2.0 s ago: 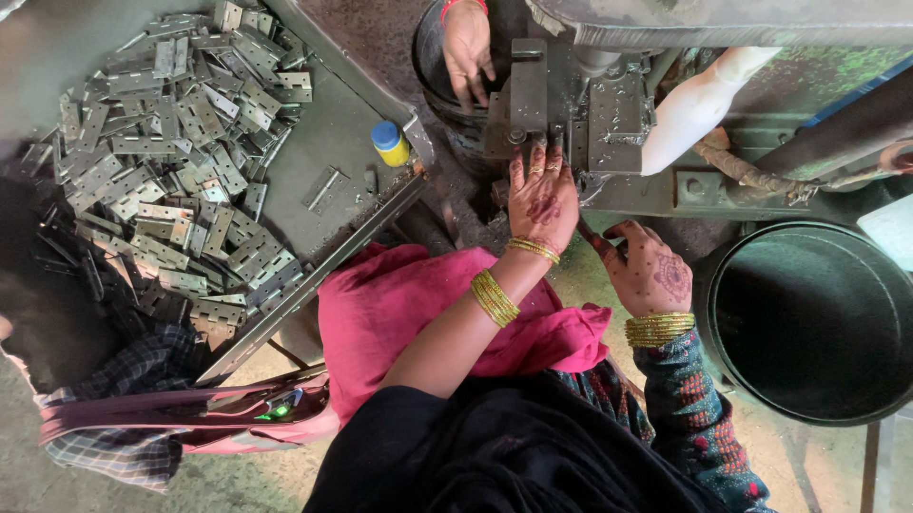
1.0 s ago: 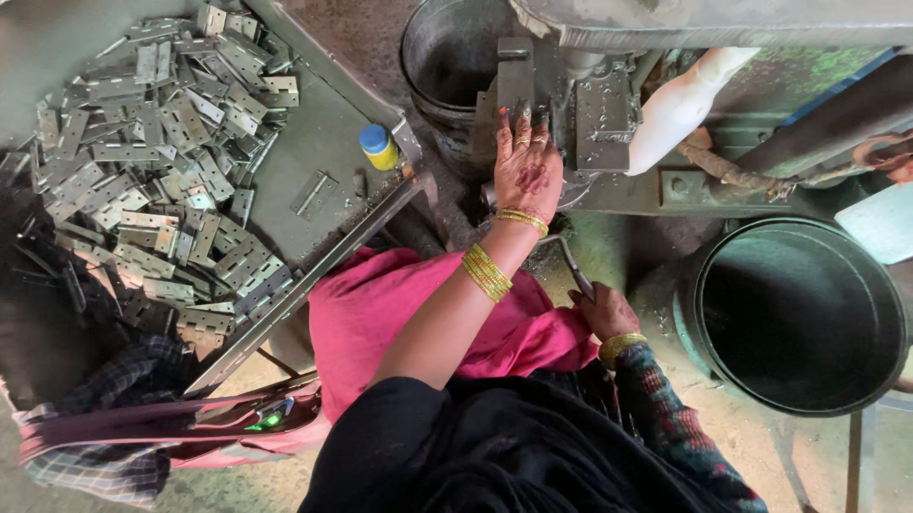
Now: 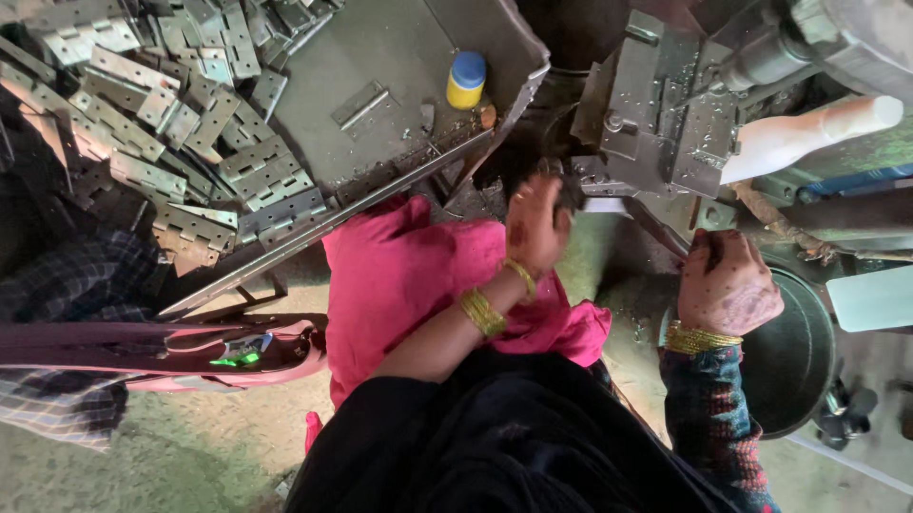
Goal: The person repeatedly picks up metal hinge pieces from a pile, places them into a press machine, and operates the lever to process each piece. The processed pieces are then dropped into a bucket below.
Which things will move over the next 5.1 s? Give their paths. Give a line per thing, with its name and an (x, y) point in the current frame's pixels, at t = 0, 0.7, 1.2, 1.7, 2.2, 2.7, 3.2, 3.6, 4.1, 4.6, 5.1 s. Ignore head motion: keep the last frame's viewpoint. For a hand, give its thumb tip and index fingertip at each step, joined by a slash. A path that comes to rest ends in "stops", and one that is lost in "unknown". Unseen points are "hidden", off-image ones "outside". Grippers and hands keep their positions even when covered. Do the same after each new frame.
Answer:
bent metal press lever: (656, 228) (650, 218) (652, 235) (630, 248) (631, 245) (659, 259) (641, 235) (637, 221) (693, 230) (649, 236) (616, 241)
steel hinge: (559, 182) (583, 130) (586, 137) (648, 67) (663, 67) hidden hidden hidden hidden hidden hidden
steel hinge: (362, 108) (362, 108) (362, 108) (362, 108) (362, 108) (362, 108) (345, 122) (351, 104) (591, 171) (616, 137) (640, 103)
left hand: (566, 217)/(561, 186) (581, 134)/(576, 129) (595, 173)/(572, 128) (645, 111)/(642, 84) (654, 110)/(655, 84) (466, 203)/(474, 170) (352, 144)/(331, 112) (346, 122)/(324, 96) (557, 176)/(565, 152) (583, 209)/(584, 171) (630, 134)/(628, 106)
right hand: (697, 239)/(701, 248) (705, 235)/(710, 235) (681, 251)/(692, 252) (630, 282)/(649, 285) (644, 276)/(664, 265) (710, 255)/(717, 248) (705, 233)/(703, 225) (679, 215)/(689, 221) (727, 235)/(737, 230) (661, 241)/(680, 241) (622, 274)/(637, 271)

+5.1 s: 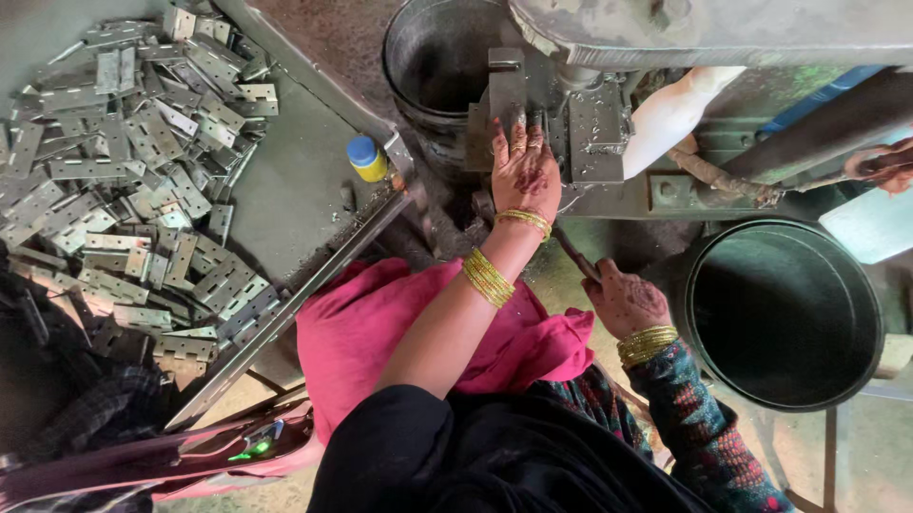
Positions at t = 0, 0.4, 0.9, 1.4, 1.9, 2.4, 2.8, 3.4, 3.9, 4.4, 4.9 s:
bent metal press lever: (572, 252) (573, 268) (577, 268) (577, 263) (575, 260) (570, 253) (576, 255) (574, 251) (581, 256) (577, 253) (566, 271)
steel hinge: (539, 131) (540, 118) (541, 110) (540, 111) (538, 99) (529, 109) (564, 142) (549, 162) (557, 157) (547, 139) (546, 119)
left hand: (542, 158)/(536, 135) (547, 147)/(540, 131) (543, 145)/(538, 131) (540, 145)/(532, 115) (541, 137)/(532, 107) (539, 153)/(532, 137) (563, 178)/(575, 162) (552, 191)/(551, 162) (574, 211)/(577, 169) (545, 169)/(537, 149) (549, 157)/(544, 145)
right hand: (585, 282)/(604, 274) (578, 291)/(595, 297) (578, 294)/(600, 297) (581, 296)/(604, 298) (579, 295)/(601, 299) (589, 281)/(607, 274) (587, 264)/(599, 252) (586, 263)/(602, 252) (582, 265)/(599, 251) (579, 272)/(599, 256) (565, 299)/(582, 302)

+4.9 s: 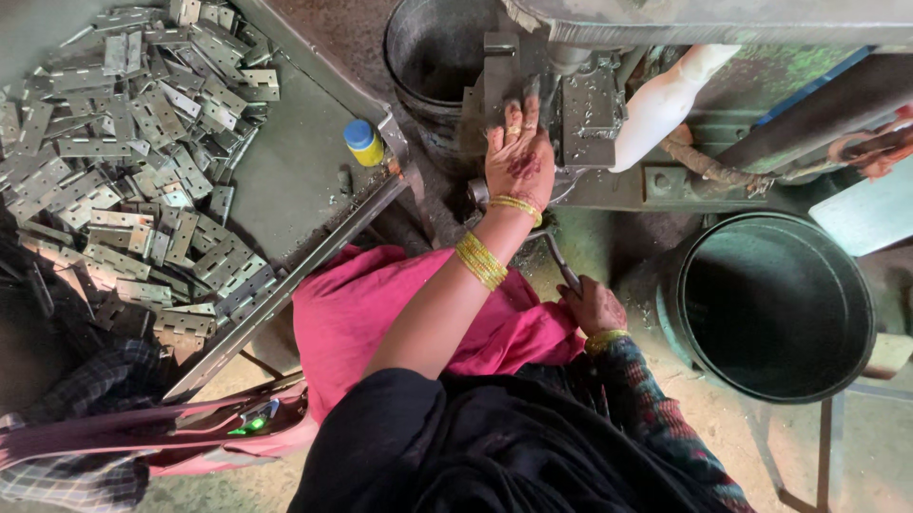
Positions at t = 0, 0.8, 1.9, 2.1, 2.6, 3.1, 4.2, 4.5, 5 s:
bent metal press lever: (561, 262) (569, 251) (572, 242) (569, 247) (559, 263) (564, 247) (568, 241) (562, 239) (563, 247)
steel hinge: hidden hidden hidden hidden hidden hidden (264, 239) (260, 242) (417, 209)
left hand: (542, 147)/(537, 136) (537, 131)/(524, 106) (533, 164)/(530, 149) (537, 160)/(528, 127) (532, 155)/(527, 137) (522, 158)/(517, 128) (287, 248)/(251, 235) (273, 254)/(247, 242) (398, 220)/(403, 201)
right hand: (560, 289)/(577, 293) (569, 278)/(592, 280) (573, 268)/(599, 267) (572, 273)/(597, 274) (563, 289)/(584, 291) (580, 270)/(598, 255) (583, 266)/(597, 253) (578, 264)/(594, 255) (575, 270)/(591, 259)

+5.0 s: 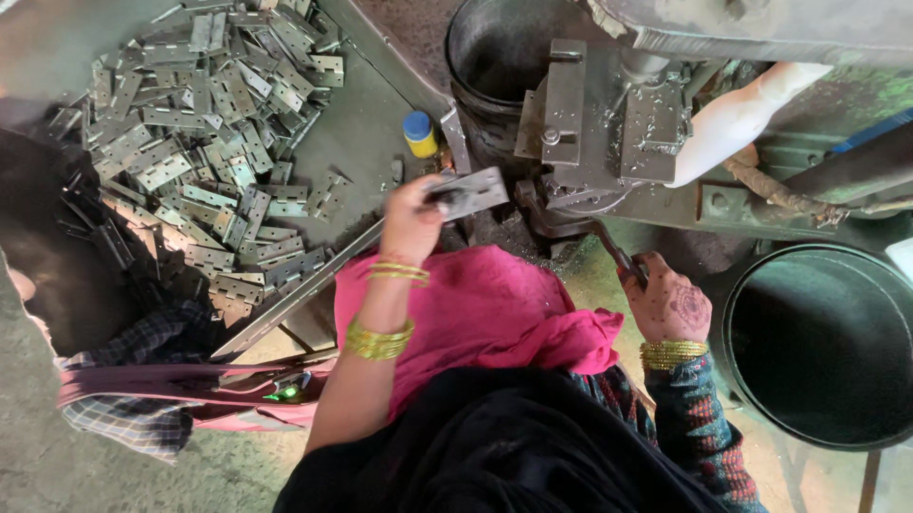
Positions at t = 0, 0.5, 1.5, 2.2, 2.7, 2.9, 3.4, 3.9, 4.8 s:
bent metal press lever: (612, 248) (618, 251) (610, 261) (609, 259) (607, 267) (608, 263) (610, 241) stops
steel hinge: (468, 194) (601, 150) (603, 115) (601, 104) (598, 96) (602, 85) (587, 132) (609, 185) (588, 135)
left hand: (448, 204)/(456, 185) (605, 192)/(607, 169) (596, 146)/(589, 133) (596, 133)/(591, 101) (594, 132)/(591, 119) (597, 116)/(592, 102) (584, 173)/(579, 141) (585, 196)/(602, 178) (587, 163)/(586, 143)
right hand: (623, 273)/(640, 263) (617, 274)/(638, 263) (603, 292)/(624, 300) (610, 294)/(630, 302) (604, 294)/(622, 299) (610, 296)/(630, 301) (634, 250)/(656, 237) (635, 226)/(652, 229) (624, 245)/(647, 236)

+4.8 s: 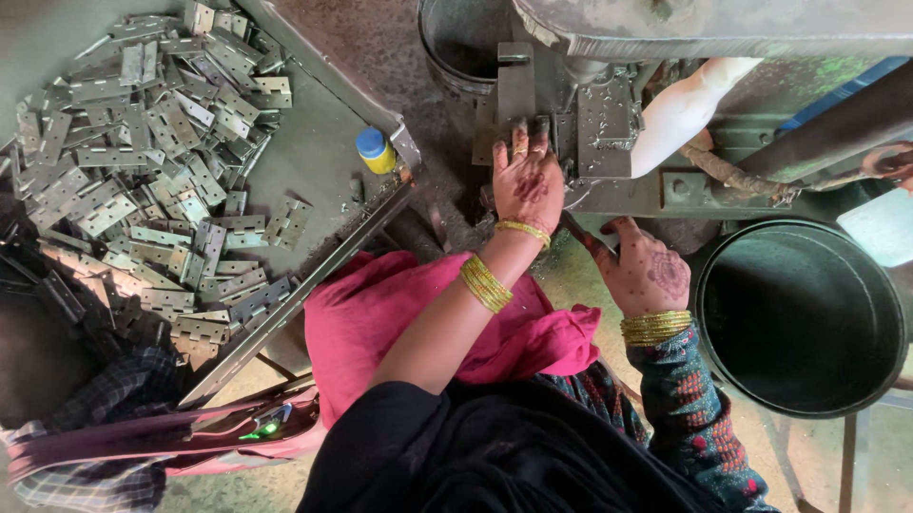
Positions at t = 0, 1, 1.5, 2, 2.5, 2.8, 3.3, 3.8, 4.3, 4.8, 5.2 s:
bent metal press lever: (581, 235) (573, 265) (578, 261) (575, 259) (573, 247) (580, 242) (587, 250) (582, 246) (574, 263) stops
steel hinge: (546, 137) (547, 112) (545, 104) hidden hidden hidden hidden hidden hidden hidden hidden
steel hinge: (288, 221) (288, 221) (288, 221) (288, 221) (266, 234) (272, 244) (388, 205) (550, 149) (547, 122) (549, 121) (552, 112)
left hand: (548, 165)/(545, 144) (546, 144)/(538, 119) (545, 133)/(541, 125) (527, 187)/(520, 151) (282, 236)/(276, 216) (297, 241)/(272, 237) (380, 212)/(384, 185) (553, 189)/(549, 164) (550, 152)/(544, 133) (552, 149)/(546, 132) (548, 140)/(542, 119)
right hand: (592, 244)/(614, 232) (576, 293)/(598, 296) (582, 295)/(602, 297) (592, 286)/(613, 277) (624, 250)/(626, 243) (626, 250)/(626, 243) (620, 245)/(626, 241) (593, 256)/(610, 241) (575, 294)/(593, 300) stops

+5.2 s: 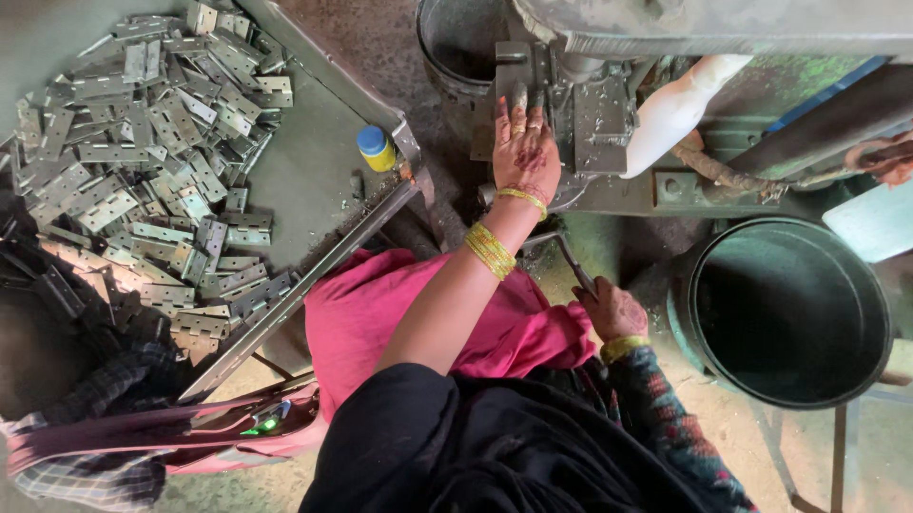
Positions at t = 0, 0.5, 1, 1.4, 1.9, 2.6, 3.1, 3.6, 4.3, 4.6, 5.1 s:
bent metal press lever: (571, 259) (565, 263) (561, 262) (579, 243) (580, 243) (569, 241) (571, 247) (571, 249) (574, 251) (582, 254) (570, 259)
steel hinge: (542, 105) (535, 100) (532, 80) (538, 135) (547, 133) (543, 123) (542, 108) (537, 85) hidden hidden hidden
steel hinge: (247, 229) (247, 229) (247, 229) (247, 229) (247, 229) (247, 229) (247, 229) (247, 229) (247, 229) (247, 229) (214, 221)
left hand: (538, 135)/(532, 115) (534, 130)/(531, 120) (532, 112)/(526, 95) (540, 178)/(532, 155) (556, 160)/(554, 152) (543, 145)/(536, 123) (540, 137)/(529, 113) (537, 121)/(531, 105) (531, 143)/(529, 127) (364, 242)/(355, 215) (254, 222)/(250, 222)
right hand: (571, 290)/(591, 294) (569, 292)/(588, 297) (563, 293)/(578, 298) (608, 239)/(620, 232) (602, 227)/(611, 223) (580, 266)/(600, 256) (575, 282)/(595, 287) (573, 284)/(594, 290) (615, 240)/(628, 228) (636, 242)/(632, 231) (614, 249)/(615, 244)

